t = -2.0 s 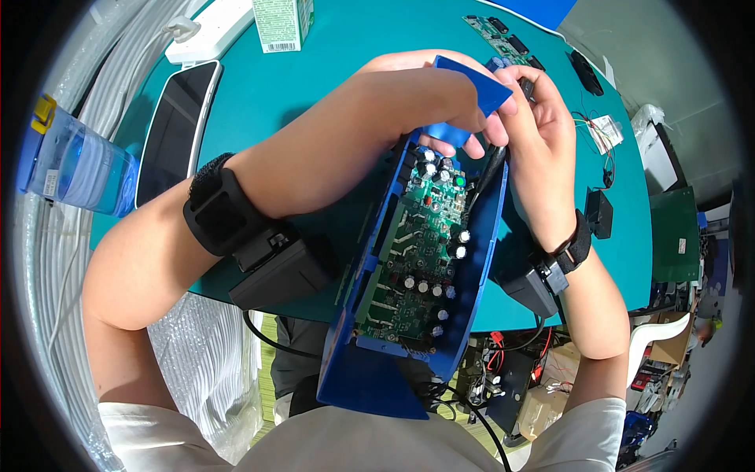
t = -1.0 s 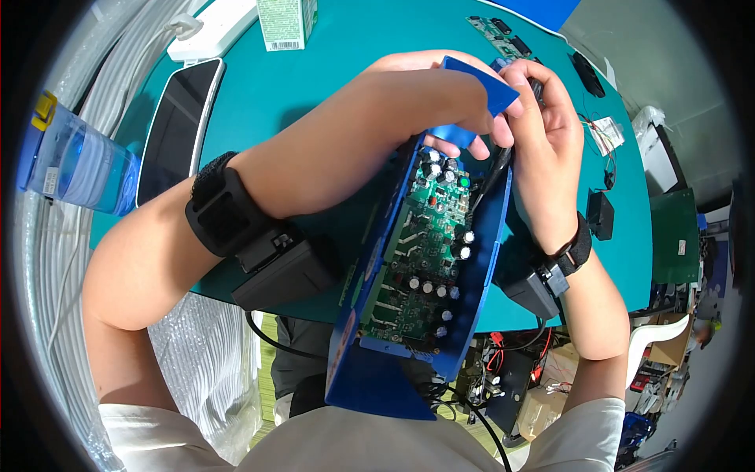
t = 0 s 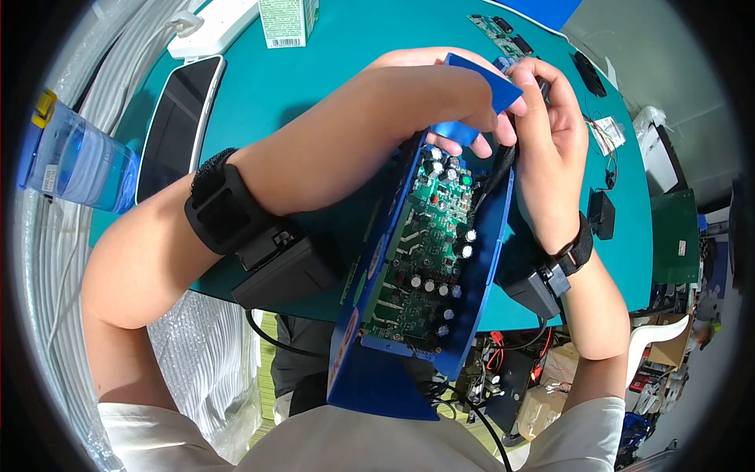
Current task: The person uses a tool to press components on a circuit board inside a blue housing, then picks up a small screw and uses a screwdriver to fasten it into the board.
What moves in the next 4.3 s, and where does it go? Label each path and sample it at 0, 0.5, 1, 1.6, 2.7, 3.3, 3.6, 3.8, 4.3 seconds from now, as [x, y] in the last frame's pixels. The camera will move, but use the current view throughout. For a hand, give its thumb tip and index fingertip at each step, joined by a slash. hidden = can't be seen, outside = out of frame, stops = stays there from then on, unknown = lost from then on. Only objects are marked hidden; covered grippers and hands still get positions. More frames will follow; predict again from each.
black screwdriver: [504, 160] [500, 158] [501, 159] [504, 159] [594, 118] [623, 125] [627, 125] [625, 125] [575, 112]
small screw: hidden hidden hidden hidden hidden [546, 99] [530, 92] [523, 97] hidden
left hand: [476, 99]/[508, 114] [477, 102]/[506, 120] [480, 108]/[514, 105] [474, 107]/[510, 104] [509, 113]/[521, 106] [510, 123]/[514, 107] [495, 112]/[502, 101] [494, 100]/[501, 89] [461, 11]/[454, 54]
right hand: [523, 82]/[508, 64] [509, 83]/[500, 66] [511, 81]/[497, 78] [521, 76]/[501, 70] [668, 111]/[626, 87] [669, 137]/[675, 83] [648, 132]/[654, 63] [656, 129]/[658, 78] [589, 95]/[587, 82]

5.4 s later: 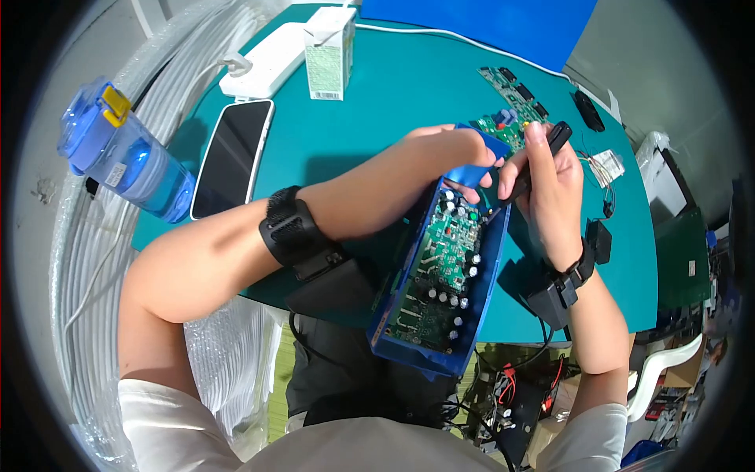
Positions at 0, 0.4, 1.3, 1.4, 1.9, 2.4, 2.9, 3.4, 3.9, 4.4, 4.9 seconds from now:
black screwdriver: [530, 169] [532, 181] [520, 196] [519, 197] [517, 196] [519, 199] [526, 201] stops
left hand: [488, 152]/[498, 163] [480, 162]/[506, 159] [484, 161]/[509, 156] [482, 175]/[509, 161] [480, 191]/[516, 164] [480, 190]/[518, 163] [479, 193]/[510, 165] stops
right hand: [532, 124]/[528, 147] [542, 124]/[537, 162] [515, 147]/[516, 175] [514, 148]/[514, 175] [510, 148]/[510, 175] [511, 151]/[513, 177] [516, 161]/[522, 184] [524, 158]/[523, 188] [520, 162]/[523, 195] [519, 161]/[521, 192] [519, 158]/[518, 190]

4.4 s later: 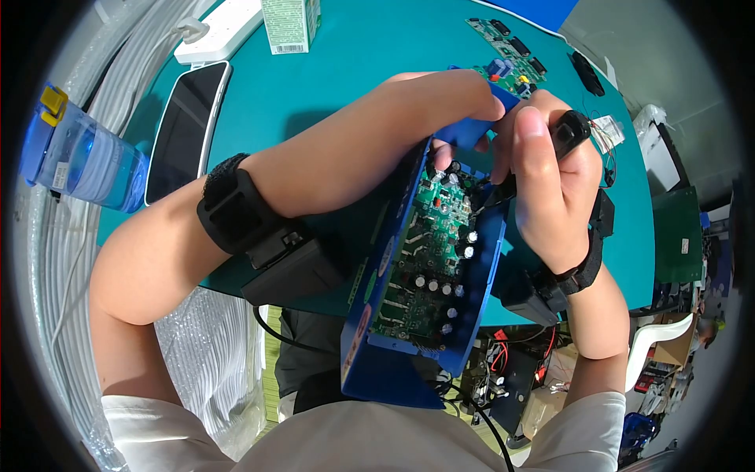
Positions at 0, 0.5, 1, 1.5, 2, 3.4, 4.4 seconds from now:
right hand: [517, 116]/[518, 155] [516, 112]/[514, 153] [521, 114]/[519, 156] [519, 113]/[520, 157] [533, 108]/[519, 158] [535, 113]/[527, 161] [525, 122]/[520, 157]

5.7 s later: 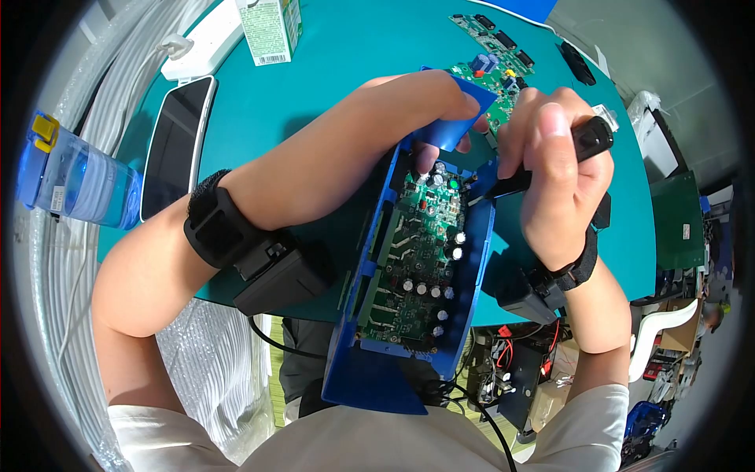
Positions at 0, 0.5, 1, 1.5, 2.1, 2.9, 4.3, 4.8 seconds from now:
black screwdriver: [539, 169] [519, 146] [501, 141] [498, 140] [497, 144] [487, 153] stops
left hand: [450, 108]/[472, 127] [458, 130]/[480, 131] [457, 105]/[484, 127] [449, 121]/[480, 128] [446, 142]/[490, 127] [448, 160]/[508, 126] [457, 122]/[482, 128] [459, 123]/[492, 131]
right hand: [537, 114]/[527, 147] [521, 91]/[525, 64] [533, 69]/[505, 74] [530, 67]/[499, 77] [523, 76]/[499, 82] [486, 78]/[478, 82] [501, 67]/[492, 84] [488, 67]/[476, 81]

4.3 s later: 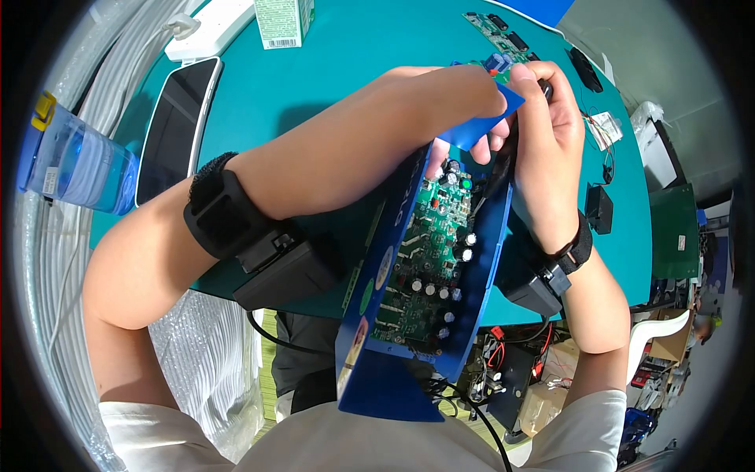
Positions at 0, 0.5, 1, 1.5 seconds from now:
right hand: [524, 68]/[512, 84] [512, 67]/[498, 79] [509, 64]/[496, 80] [528, 64]/[512, 78]

